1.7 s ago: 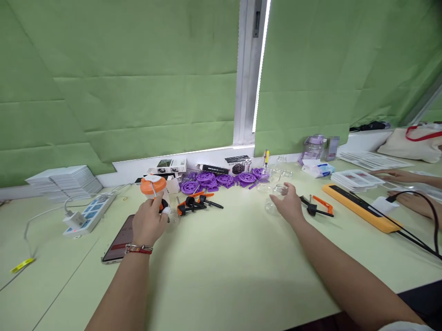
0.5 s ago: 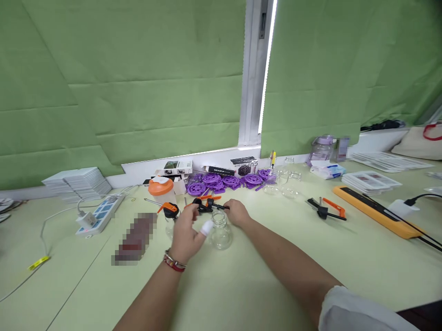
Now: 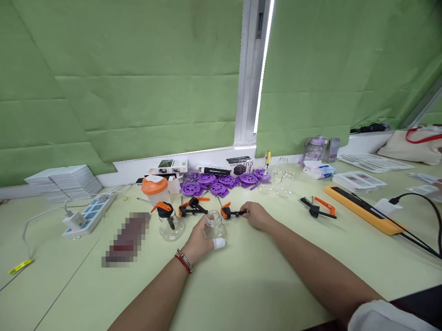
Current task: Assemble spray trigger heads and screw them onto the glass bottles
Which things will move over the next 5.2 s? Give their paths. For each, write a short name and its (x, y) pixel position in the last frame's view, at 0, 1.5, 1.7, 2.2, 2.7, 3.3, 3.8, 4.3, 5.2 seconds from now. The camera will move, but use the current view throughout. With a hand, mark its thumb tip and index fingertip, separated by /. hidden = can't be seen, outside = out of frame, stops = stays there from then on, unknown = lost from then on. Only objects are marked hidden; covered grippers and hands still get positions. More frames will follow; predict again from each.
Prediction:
clear glass bottle: (215, 229) (226, 236) (226, 235) (227, 238) (227, 238) (227, 243) (230, 234) (232, 224) (229, 227)
orange and black spray trigger head: (227, 212) (225, 208) (224, 207) (225, 213) (226, 214) (222, 220) (214, 230) (211, 231) (207, 227)
left hand: (226, 243)/(219, 217) (232, 241)/(230, 218) (233, 239)/(231, 219) (233, 241)/(232, 222) (232, 240)/(231, 226) (220, 224)/(212, 218) (222, 229)/(214, 216) (215, 230)/(212, 219) (207, 213)/(208, 223)
right hand: (245, 214)/(240, 212) (227, 216)/(226, 200) (227, 214)/(225, 199) (227, 218)/(225, 205) (229, 221)/(228, 208) (225, 231)/(225, 214) (221, 247)/(213, 221) (242, 235)/(235, 204) (240, 219)/(231, 211)

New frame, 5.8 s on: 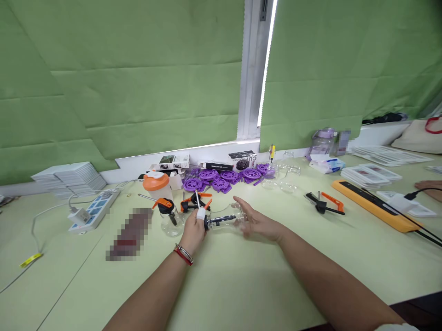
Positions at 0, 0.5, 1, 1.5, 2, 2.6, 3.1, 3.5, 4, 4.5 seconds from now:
clear glass bottle: (228, 219) (226, 221) (228, 223) (225, 217) (226, 220) (225, 222) (212, 241) (167, 251) stops
orange and black spray trigger head: (207, 222) (205, 222) (207, 223) (204, 220) (205, 221) (205, 222) (204, 219) (158, 238) (157, 231) (159, 229)
left hand: (204, 209)/(206, 219) (203, 209)/(205, 218) (204, 210)/(205, 218) (201, 208)/(204, 215) (202, 210)/(205, 215) (202, 208)/(207, 216) (217, 227)/(210, 209) (176, 237)/(162, 229) (174, 234)/(151, 221) (209, 210)/(206, 197)
right hand: (239, 222)/(233, 202) (239, 217)/(232, 205) (239, 208)/(231, 218) (236, 218)/(231, 204) (235, 217)/(230, 204) (233, 218)/(230, 207) (223, 249)/(217, 224) (221, 225)/(218, 218) (280, 186)/(299, 175) (281, 187)/(297, 180)

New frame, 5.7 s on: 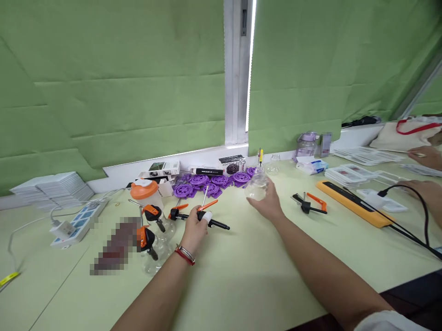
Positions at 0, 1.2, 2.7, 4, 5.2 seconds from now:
clear glass bottle: (258, 187) (230, 227) (222, 233) stops
orange and black spray trigger head: (204, 217) (203, 233) (202, 239) stops
left hand: (209, 212)/(204, 208) (206, 228)/(206, 231) (199, 224)/(203, 234) stops
right hand: (251, 197)/(264, 178) (243, 234)/(235, 214) (237, 223)/(229, 218) (237, 220)/(230, 236) (235, 219)/(226, 224)

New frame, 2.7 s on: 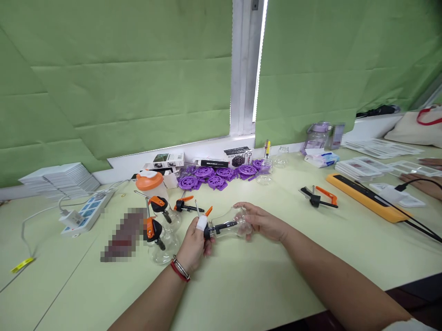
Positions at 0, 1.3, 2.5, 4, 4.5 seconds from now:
right hand: (245, 216)/(236, 210) (244, 212)/(237, 228) (243, 212)/(232, 216) (239, 230)/(231, 203) (237, 225)/(228, 216)

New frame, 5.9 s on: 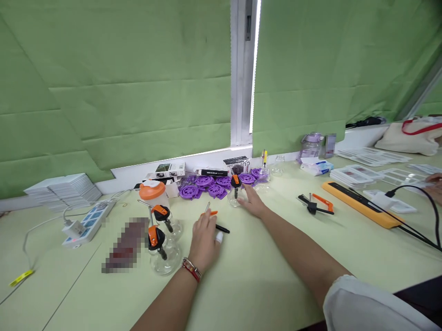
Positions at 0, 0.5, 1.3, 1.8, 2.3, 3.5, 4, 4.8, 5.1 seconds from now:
clear glass bottle: (262, 183) (263, 182) (245, 204) (229, 226) (229, 228) (231, 230) (229, 227) stops
orange and black spray trigger head: (209, 223) (209, 229) (201, 225) (208, 229) (208, 230) stops
left hand: (217, 235)/(218, 218) (211, 239)/(210, 219) (210, 231)/(203, 217) (218, 237)/(211, 219) (208, 225)/(213, 222) (207, 223)/(211, 228) (203, 222)/(208, 225) stops
right hand: (239, 197)/(242, 184) (257, 189)/(270, 178) (264, 208)/(248, 190) (250, 229)/(230, 212) (246, 233)/(230, 215) (238, 229)/(233, 214) (240, 227)/(232, 211) (242, 223)/(233, 215) (242, 228)/(233, 209)

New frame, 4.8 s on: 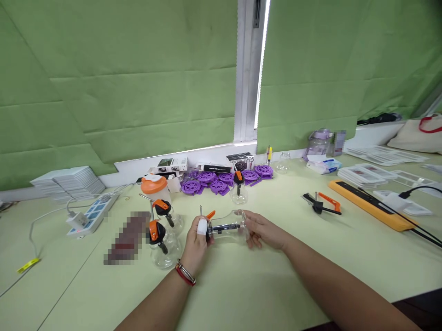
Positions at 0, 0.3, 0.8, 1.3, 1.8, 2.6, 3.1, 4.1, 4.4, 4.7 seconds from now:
glass spray bottle with orange and black trigger: (168, 219) (168, 219) (168, 219) (168, 219) (168, 219) (168, 219) (168, 219) (168, 219) (186, 205) (207, 195)
clear glass bottle: (166, 251) (166, 251) (166, 251) (166, 251) (166, 251) (166, 251) (166, 251) (167, 244) (179, 232) (196, 219)
orange and black spray trigger head: (157, 233) (157, 233) (157, 233) (157, 233) (157, 233) (157, 233) (157, 233) (158, 227) (170, 217) (189, 206)
clear glass bottle: (231, 227) (230, 225) (231, 228) (229, 227) (229, 228) (231, 234) (228, 234) (258, 193) (254, 192) (249, 192)
orange and black spray trigger head: (209, 230) (208, 229) (209, 229) (207, 229) (207, 229) (207, 231) (206, 228) (262, 177) (257, 177) (250, 177)
left hand: (207, 218)/(210, 222) (204, 218)/(209, 222) (206, 219)/(210, 222) (204, 218)/(209, 222) (203, 219)/(208, 222) (207, 223)/(210, 230) (209, 225)/(212, 225) (178, 247)/(170, 218) (189, 240)/(185, 214) (202, 230)/(201, 202)
right hand: (244, 221)/(235, 212) (244, 226)/(236, 206) (242, 217)/(233, 216) (242, 223)/(234, 209) (239, 235)/(234, 210) (242, 217)/(233, 226) (238, 226)/(233, 212) (258, 195)/(259, 185) unknown

